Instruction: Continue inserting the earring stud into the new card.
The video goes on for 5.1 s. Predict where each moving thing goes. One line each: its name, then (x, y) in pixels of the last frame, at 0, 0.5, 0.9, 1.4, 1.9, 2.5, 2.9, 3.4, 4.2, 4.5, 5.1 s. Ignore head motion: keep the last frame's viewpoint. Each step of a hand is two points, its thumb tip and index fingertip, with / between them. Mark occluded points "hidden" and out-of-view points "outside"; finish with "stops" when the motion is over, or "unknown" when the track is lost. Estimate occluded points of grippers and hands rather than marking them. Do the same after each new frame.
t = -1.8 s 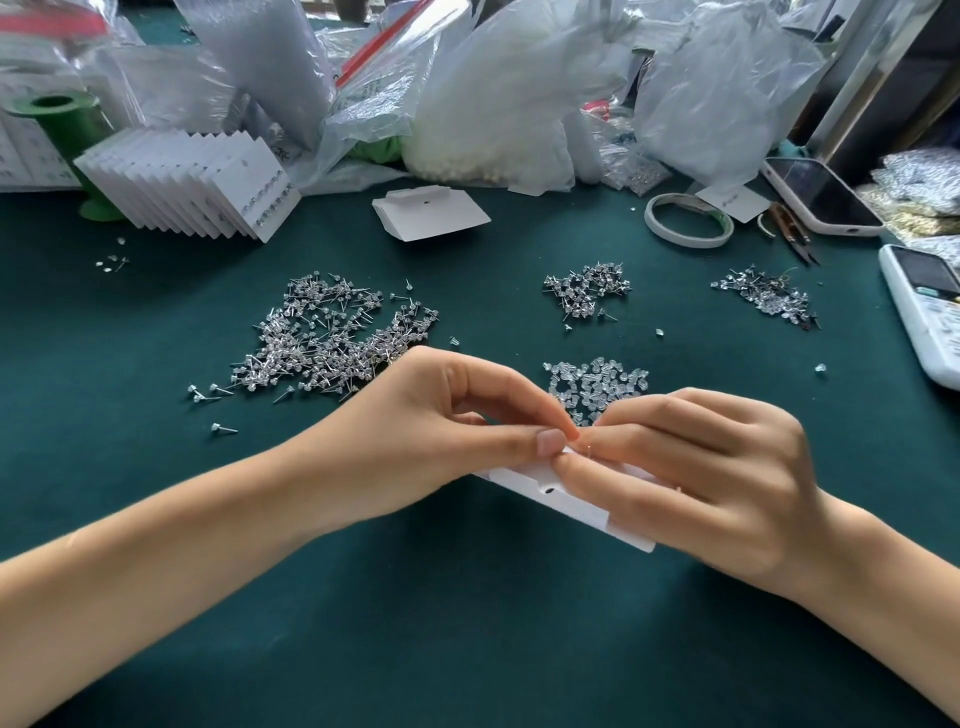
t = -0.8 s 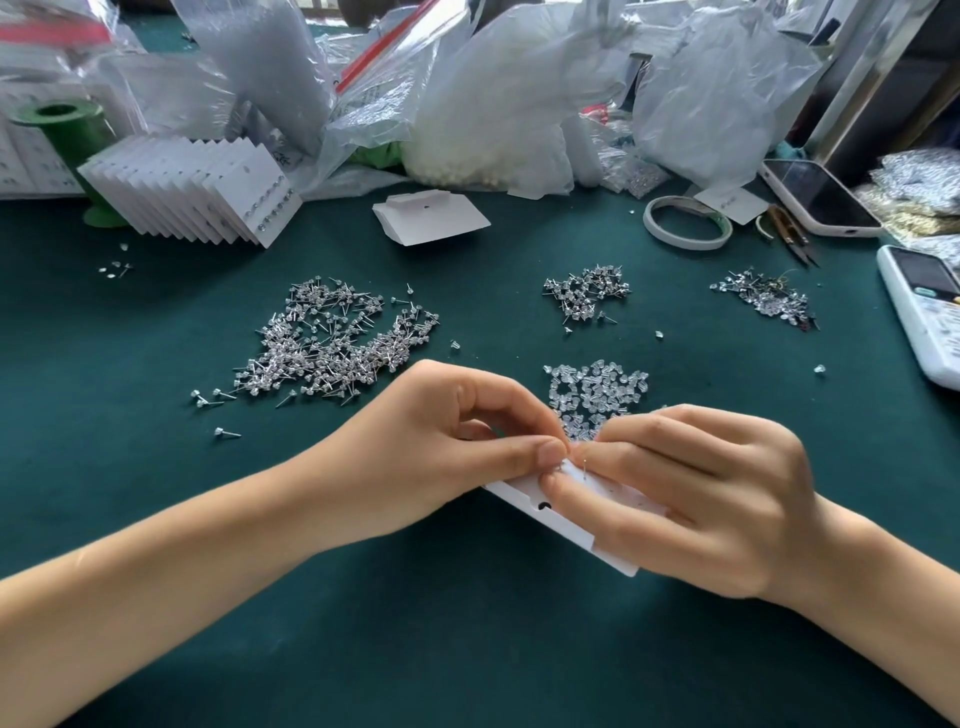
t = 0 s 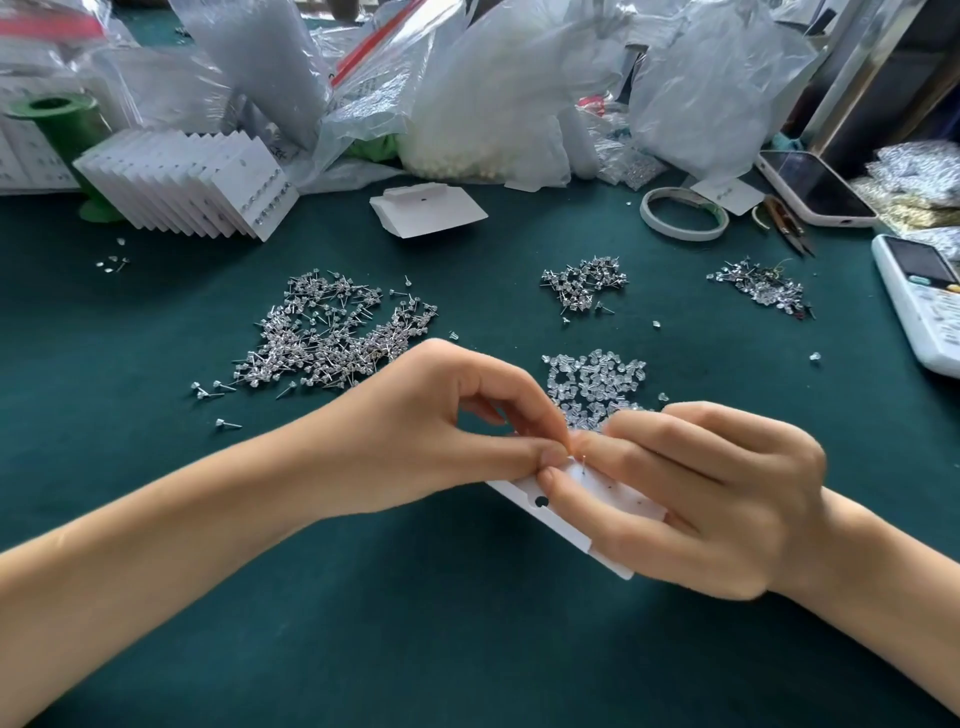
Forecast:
white earring display card: (570, 507) (560, 502) (710, 296) (688, 322) (568, 460) (563, 472) (561, 478) (545, 456) (545, 455) (547, 456) (544, 464)
left hand: (564, 462)/(571, 457) (552, 459)/(558, 463) (517, 349)/(529, 340) (537, 344)/(541, 341) (587, 409)/(604, 395) (582, 435)/(605, 428) (572, 449)/(595, 443) (558, 428)/(577, 426) (562, 426)/(588, 420) (563, 432)/(585, 417) (568, 443)/(593, 425)
right hand: (557, 459)/(551, 461) (553, 456)/(541, 458) (673, 296)/(711, 277) (650, 323)/(675, 314) (592, 418)/(570, 434) (583, 421)/(567, 437) (580, 424)/(558, 441) (578, 420)/(538, 430) (586, 408)/(544, 426) (576, 421)/(541, 428) (582, 420)/(539, 432)

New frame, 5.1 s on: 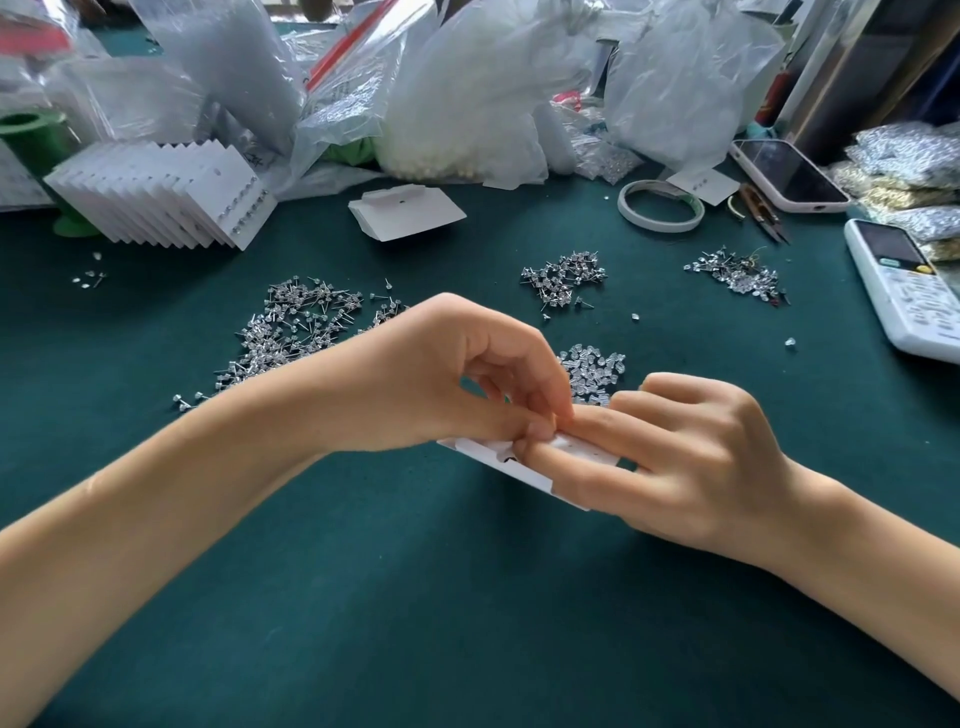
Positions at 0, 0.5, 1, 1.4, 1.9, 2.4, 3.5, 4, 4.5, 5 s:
white earring display card: (525, 459) (518, 403) (544, 314) (301, 283) (298, 300) (300, 303) (339, 346) (340, 345) (326, 329) (322, 329)
silver earring stud: hidden hidden hidden hidden hidden (380, 351) (383, 336) (385, 333) (356, 322) (352, 317)
left hand: (547, 438)/(570, 419) (517, 281)/(544, 277) (551, 371)/(545, 243) (325, 329)/(286, 219) (323, 341)/(283, 234) (322, 338)/(288, 238) (360, 389)/(345, 266) (363, 387)/(347, 263) (352, 374)/(329, 250) (341, 371)/(314, 296)
right hand: (561, 414)/(519, 428) (569, 390)/(547, 395) (548, 309)/(541, 283) (431, 348)/(433, 347) (363, 366)/(377, 364) (385, 350)/(381, 354) (406, 341)/(391, 339) (401, 344)/(386, 337) (421, 270)/(420, 274) (374, 273)/(384, 282)

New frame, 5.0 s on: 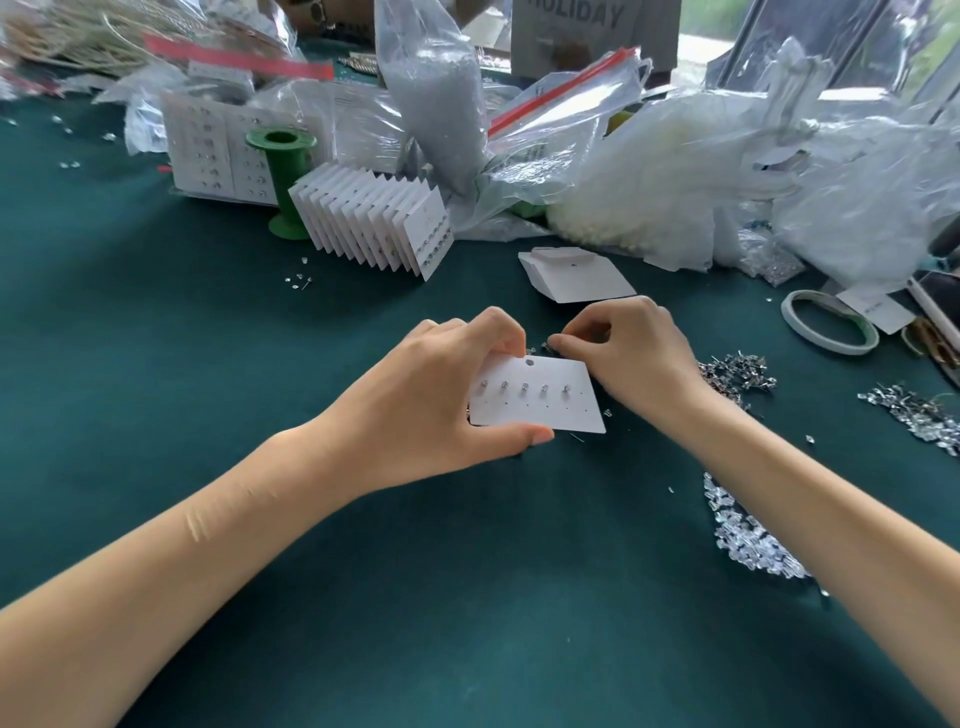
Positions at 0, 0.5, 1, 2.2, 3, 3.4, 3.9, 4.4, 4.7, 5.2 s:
white earring display card: (534, 393) (534, 394) (546, 407) (559, 418) (592, 445) (809, 396) (868, 429) (859, 428) (777, 508) (695, 582)
silver earring stud: (566, 390) (566, 390) (579, 407) (591, 416) hidden hidden hidden hidden hidden hidden
silver earring stud: (547, 345) (581, 327) (606, 399) (612, 420) hidden hidden hidden hidden hidden hidden
left hand: (552, 441)/(525, 357) (557, 437)/(530, 356) (562, 453)/(541, 367) (576, 460)/(551, 379) (603, 507)/(590, 396) (635, 430)/(626, 401) (719, 505)/(722, 502) (684, 482)/(697, 482) (678, 442)/(697, 432) (745, 561)/(771, 540)
right hand: (549, 334)/(557, 344) (584, 322)/(585, 325) (606, 411)/(608, 412) (629, 375)/(625, 368) (645, 450)/(609, 449) (858, 421)/(844, 401) (916, 453)/(902, 439) (912, 452)/(892, 439) (834, 528)/(853, 525) (764, 552)/(742, 557)

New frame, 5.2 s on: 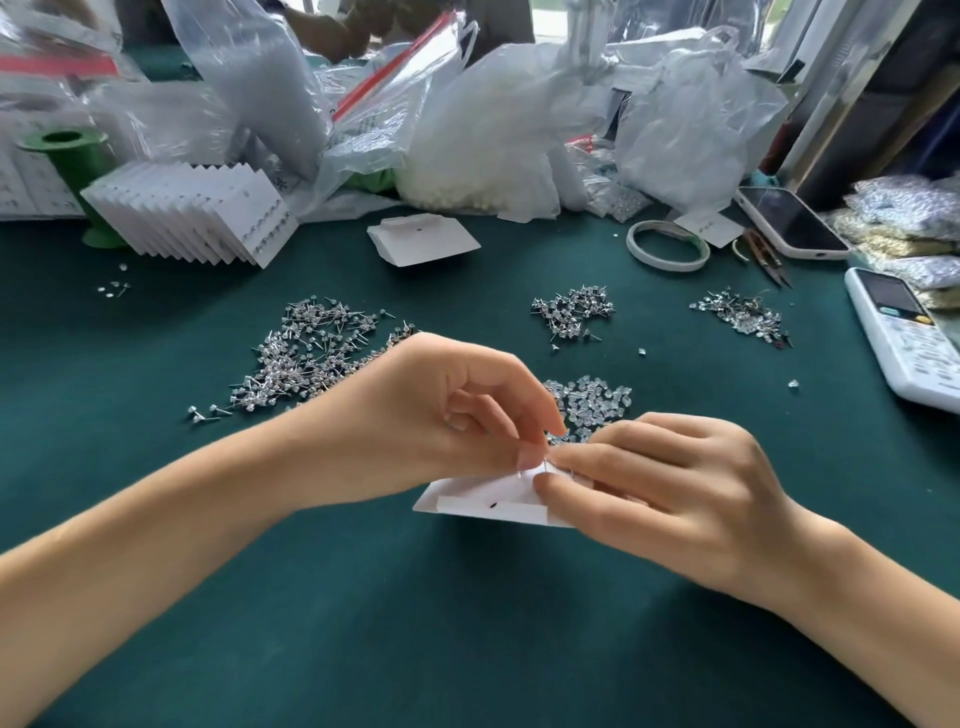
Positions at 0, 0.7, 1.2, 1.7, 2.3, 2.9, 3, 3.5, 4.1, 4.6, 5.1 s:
white earring display card: (502, 495) (499, 505) (498, 505) (500, 506) (500, 511) (494, 524) (495, 504) (509, 479) (509, 478) (509, 497) (487, 504)
left hand: (538, 463)/(557, 438) (523, 469)/(562, 460) (517, 471)/(561, 463) (512, 464)/(561, 446) (522, 477)/(567, 466) (528, 495)/(561, 473) (545, 474)/(564, 439) (531, 421)/(542, 414) (523, 405)/(529, 400) (564, 461)/(582, 456) (558, 478)/(583, 450)
right hand: (565, 453)/(552, 464) (560, 459)/(550, 471) (559, 460)/(552, 475) (559, 462)/(547, 476) (555, 466)/(544, 484) (550, 479)/(540, 490) (553, 466)/(543, 472) (593, 452)/(572, 459) (593, 446)/(570, 458) (569, 460)/(536, 465) (563, 469)/(529, 474)

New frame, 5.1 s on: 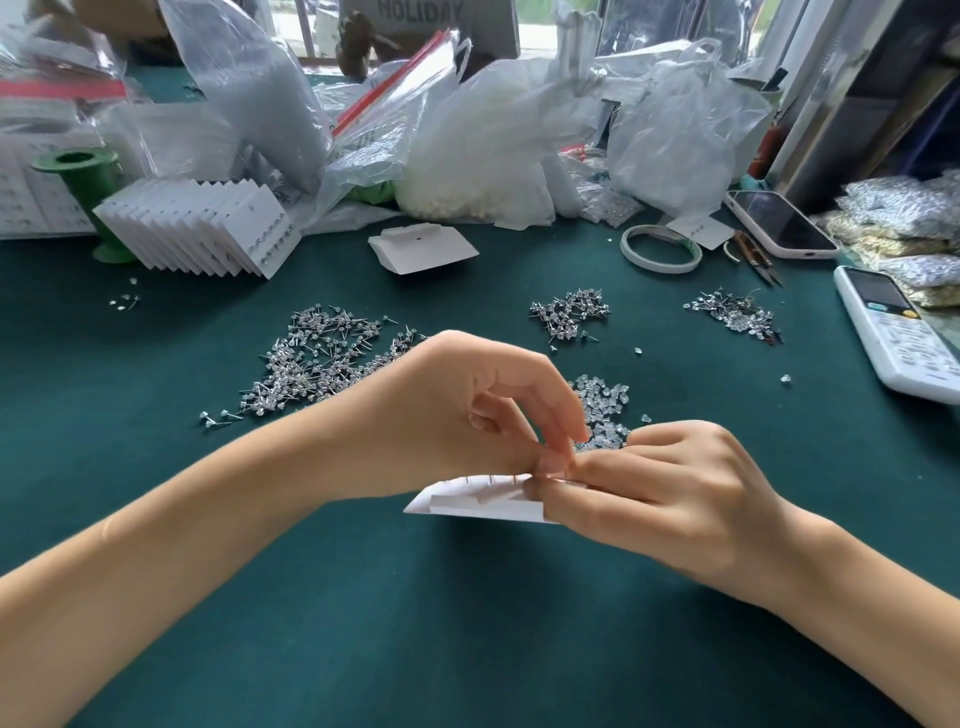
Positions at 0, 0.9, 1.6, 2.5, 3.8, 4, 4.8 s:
white earring display card: (492, 497) (472, 496) (476, 505) (478, 515) (549, 369) (553, 388) (525, 372)
silver earring stud: hidden hidden hidden hidden (585, 368) (585, 387) (553, 368)
silver earring stud: hidden hidden hidden hidden (607, 368) (605, 388) (570, 367)
left hand: (559, 469)/(582, 441) (522, 464)/(559, 446) (546, 463)/(564, 434) (537, 477)/(559, 462) (544, 422)/(536, 311) (547, 442)/(547, 324) (526, 417)/(517, 319)
right hand: (564, 462)/(532, 468) (562, 470)/(518, 471) (566, 463)/(525, 482) (568, 467)/(527, 487) (618, 343)/(603, 342) (734, 264)/(729, 278) (572, 329)/(580, 326)

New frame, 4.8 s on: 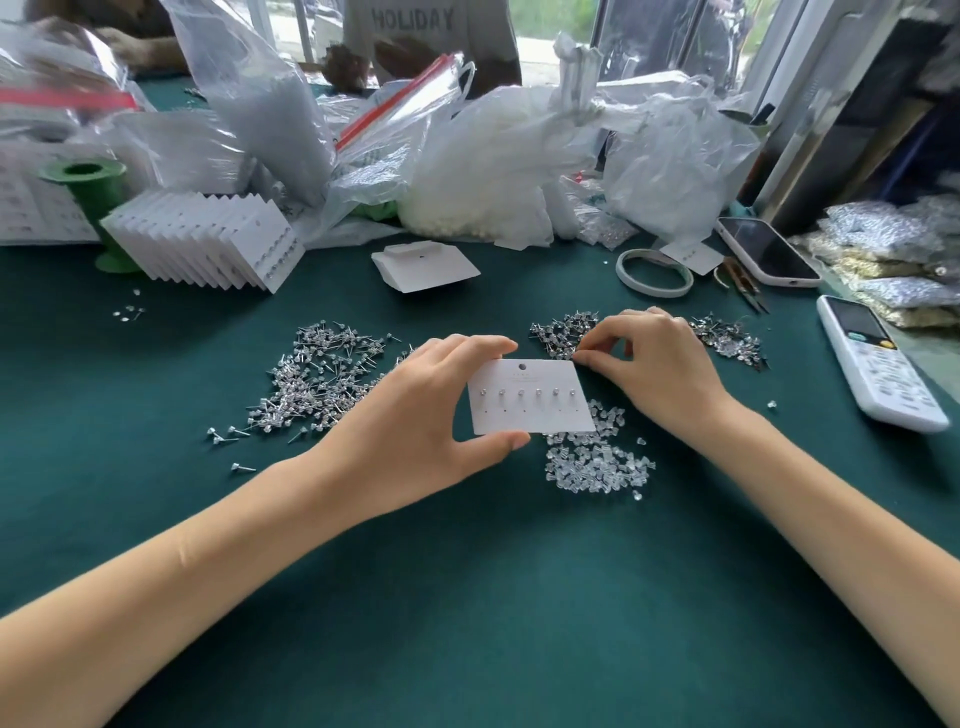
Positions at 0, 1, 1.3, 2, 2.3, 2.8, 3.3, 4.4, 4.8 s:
white earring display card: (528, 396) (534, 410) (533, 406) (539, 415) (535, 410) (541, 408) (538, 412) (530, 407) (515, 357)
silver earring stud: (555, 393) hidden hidden (565, 411) (562, 406) hidden hidden hidden (538, 344)
silver earring stud: (571, 393) hidden hidden (581, 411) (578, 406) hidden hidden hidden (554, 339)
silver earring stud: (573, 356) (501, 417) (496, 422) (498, 429) (495, 425) (497, 426) (501, 431) (495, 425) (476, 382)
silver earring stud: hidden hidden hidden (595, 334) (601, 338) (534, 411) (518, 414) (515, 423) (498, 376)
left hand: (529, 440)/(521, 344) (544, 450)/(533, 337) (546, 447)/(529, 329) (544, 456)/(532, 339) (537, 453)/(525, 339) (541, 455)/(524, 330) (545, 454)/(526, 340) (541, 447)/(518, 335) (533, 398)/(489, 295)
right hand: (571, 352)/(579, 349) (516, 420)/(510, 423) (510, 394)/(505, 382) (596, 334)/(597, 332) (610, 341)/(607, 338) (553, 408)/(555, 406) (567, 409)/(548, 414) (544, 411)/(521, 390) (532, 422)/(542, 438)

